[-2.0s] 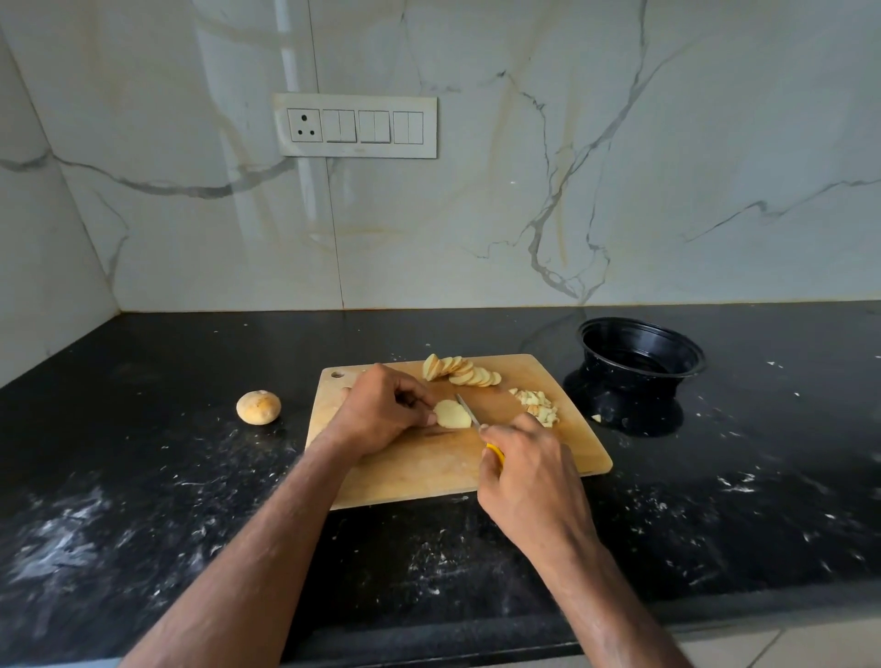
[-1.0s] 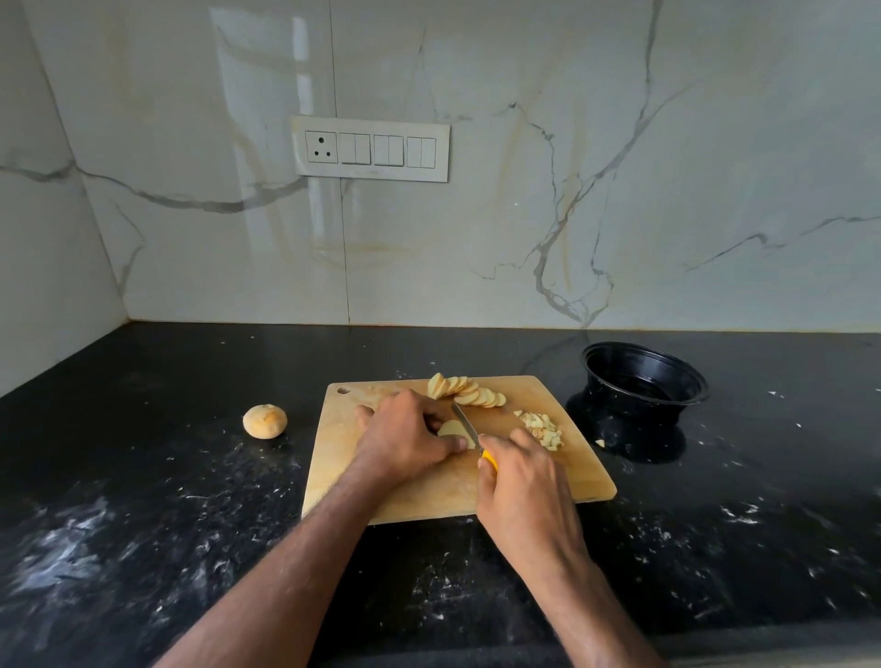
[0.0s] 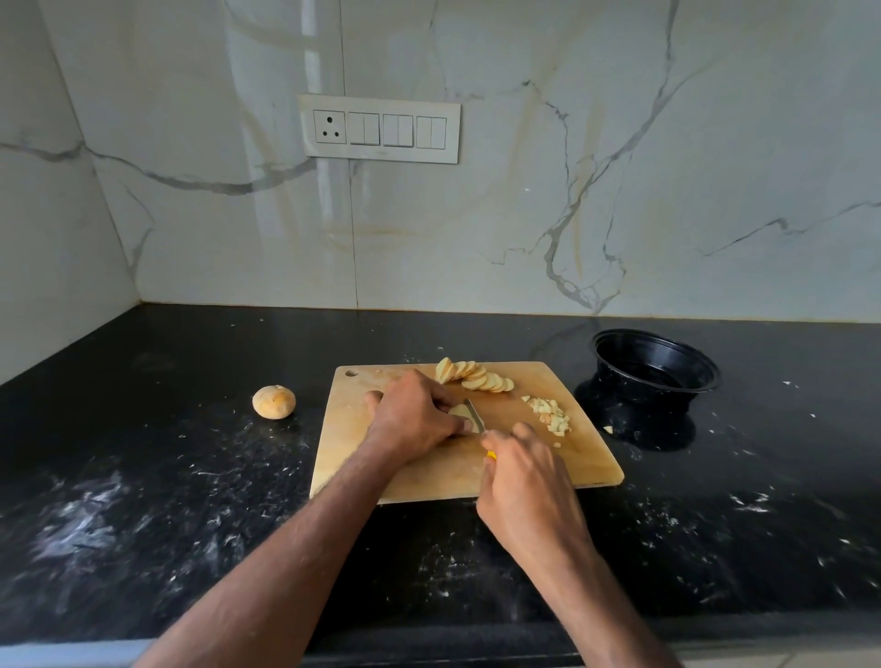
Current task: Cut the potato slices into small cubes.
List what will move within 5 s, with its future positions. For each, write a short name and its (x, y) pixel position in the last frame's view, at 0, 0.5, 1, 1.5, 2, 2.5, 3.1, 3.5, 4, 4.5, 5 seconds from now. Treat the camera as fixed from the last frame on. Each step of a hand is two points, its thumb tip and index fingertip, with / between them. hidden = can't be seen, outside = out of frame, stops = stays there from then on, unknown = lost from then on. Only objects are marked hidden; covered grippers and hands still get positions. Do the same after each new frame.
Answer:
small knife with yellow handle: (483, 431) (506, 440) (480, 425) (471, 416) (485, 443) (487, 429) (472, 431) (468, 417) (491, 442) (478, 419) (493, 414)
right hand: (491, 451)/(479, 421) (509, 461)/(503, 434) (483, 434)/(479, 412) (474, 440)/(466, 411) (494, 461)/(481, 436) (497, 448)/(489, 428) (476, 451)/(472, 426) (468, 448)/(464, 417) (496, 463)/(490, 443) (482, 440)/(480, 414) (493, 436)/(493, 410)

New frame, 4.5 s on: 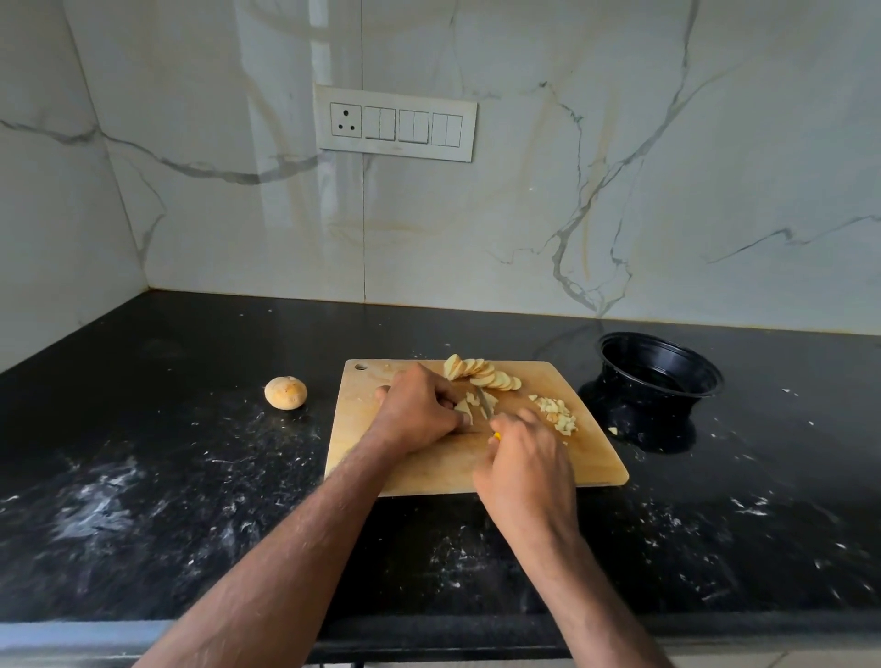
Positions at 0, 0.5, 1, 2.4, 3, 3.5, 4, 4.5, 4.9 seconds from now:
small knife with yellow handle: (489, 416) (503, 412) (503, 416) (498, 432) stops
left hand: (471, 415)/(463, 410) (472, 415)/(464, 406) (471, 416)/(465, 400) (474, 418)/(488, 418) (460, 420)/(464, 411) (454, 414)/(455, 415) (466, 411)/(458, 412) (463, 405)/(465, 388) (469, 406)/(464, 409)

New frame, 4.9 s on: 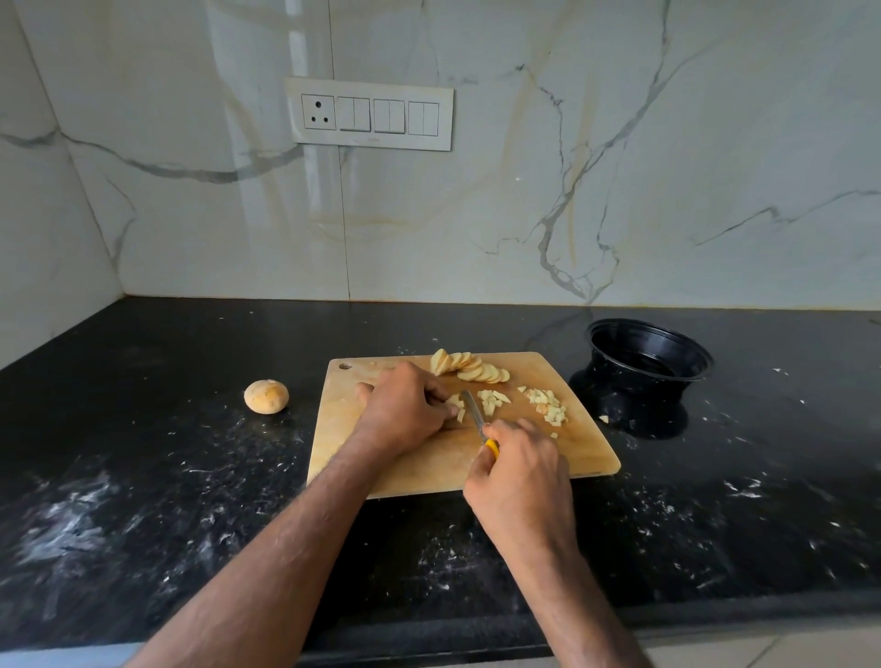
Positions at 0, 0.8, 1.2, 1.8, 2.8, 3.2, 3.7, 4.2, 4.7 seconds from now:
small knife with yellow handle: (482, 427) (478, 422) (467, 411) (465, 413) (463, 414) (490, 453) (455, 419) (531, 418) (521, 409)
pale potato slice: (457, 406) (456, 403) (455, 404) (454, 405) (453, 407) (458, 404) (459, 405) (535, 401) hidden
left hand: (456, 402)/(451, 404) (463, 411)/(444, 411) (454, 406)/(450, 404) (455, 404)/(452, 402) (450, 408)/(453, 414) (451, 400)/(454, 396) (424, 379)/(438, 384) (446, 391)/(455, 396) (449, 394)/(455, 398)
right hand: (486, 440)/(482, 417) (482, 438)/(478, 417) (468, 435)/(467, 414) (461, 442)/(463, 414) (463, 451)/(459, 416) (502, 476)/(489, 462) (461, 448)/(453, 424) (534, 438)/(530, 419) (523, 437)/(522, 416)

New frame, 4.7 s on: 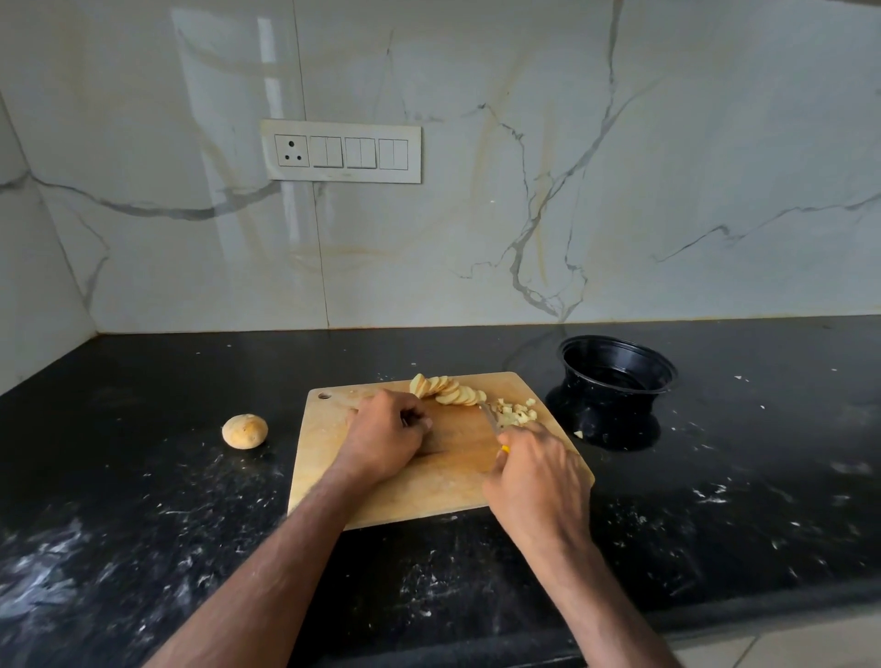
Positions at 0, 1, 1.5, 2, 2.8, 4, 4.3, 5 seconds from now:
small knife with yellow handle: (497, 430) (466, 406) (468, 402) (470, 408) (459, 441) (450, 441) (465, 465) (465, 445)
pale potato slice: hidden (418, 386) (414, 384) (422, 400) (436, 437) stops
left hand: (428, 418)/(433, 422) (385, 383)/(399, 372) (411, 390)/(422, 378) (417, 395)/(421, 385) (443, 434)/(424, 422) (444, 431)/(433, 417) (444, 431)/(433, 419) (437, 440)/(427, 431)
right hand: (500, 457)/(498, 436) (471, 426)/(468, 411) (471, 419)/(470, 407) (476, 426)/(473, 413) (467, 454)/(459, 433) (457, 462)/(447, 434) (475, 487)/(461, 460) (472, 460)/(464, 449)

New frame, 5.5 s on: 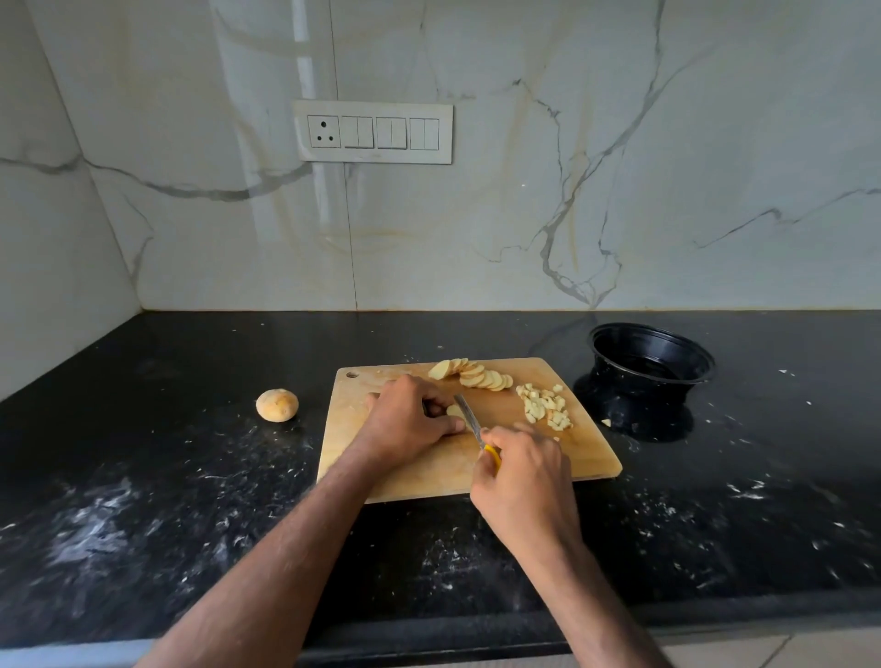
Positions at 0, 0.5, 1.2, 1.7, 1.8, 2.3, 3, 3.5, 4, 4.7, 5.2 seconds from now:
small knife with yellow handle: (479, 434) (469, 422) (494, 462) (477, 423) (475, 426) (464, 420) (486, 458) (473, 423) (461, 421) (490, 461) (502, 399)
left hand: (467, 420)/(453, 409) (465, 418)/(447, 410) (466, 413)/(455, 406) (456, 424)/(446, 417) (455, 424)/(449, 415) (456, 419)/(452, 410) (460, 418)/(454, 406) (449, 421)/(452, 416) (451, 420)/(452, 413) (454, 416)/(455, 408) (474, 409)/(436, 421)
right hand: (483, 449)/(477, 431) (477, 445)/(467, 423) (504, 482)/(491, 457) (483, 437)/(474, 425) (480, 443)/(472, 426) (473, 450)/(464, 425) (496, 484)/(483, 463) (479, 437)/(470, 424) (469, 445)/(461, 423) (501, 482)/(487, 467) (509, 415)/(504, 398)

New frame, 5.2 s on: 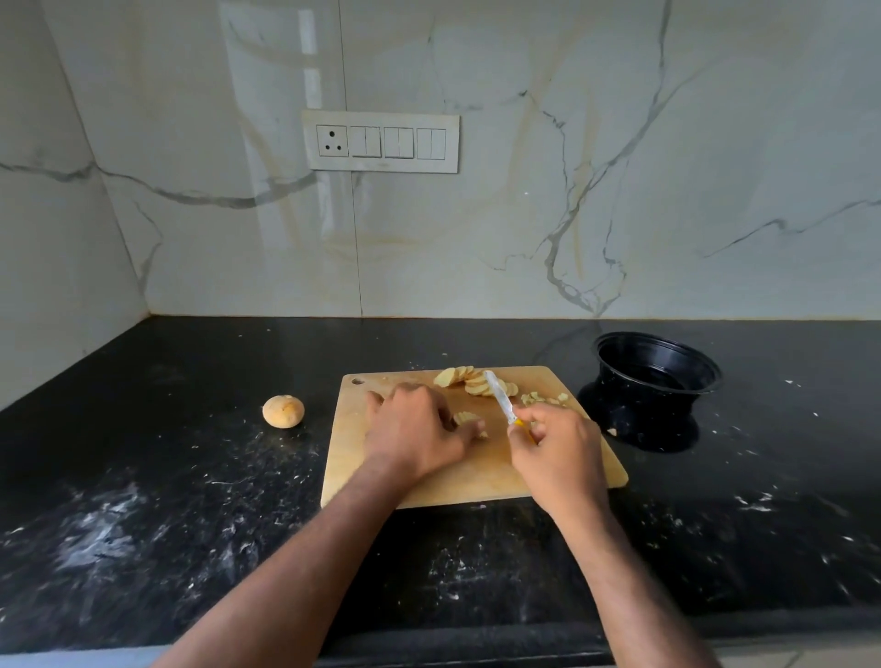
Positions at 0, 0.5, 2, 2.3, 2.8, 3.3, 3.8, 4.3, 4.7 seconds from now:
small knife with yellow handle: (508, 408) (510, 423) (518, 433) (512, 434) (506, 433) (504, 430) (494, 422) (479, 420) (485, 435)
left hand: (479, 417)/(442, 428) (484, 427)/(459, 427) (462, 419)/(466, 408) (451, 424)/(465, 414) (463, 422)/(467, 411) (455, 430)/(463, 415) (477, 427)/(480, 411) (471, 422)/(466, 409) (470, 419)/(466, 409)
right hand: (515, 423)/(510, 407) (514, 440)/(511, 421) (522, 459)/(517, 435) (518, 462)/(511, 444) (509, 461)/(504, 440) (510, 465)/(503, 450) (499, 445)/(493, 425) (485, 447)/(478, 426) (497, 465)/(484, 443)

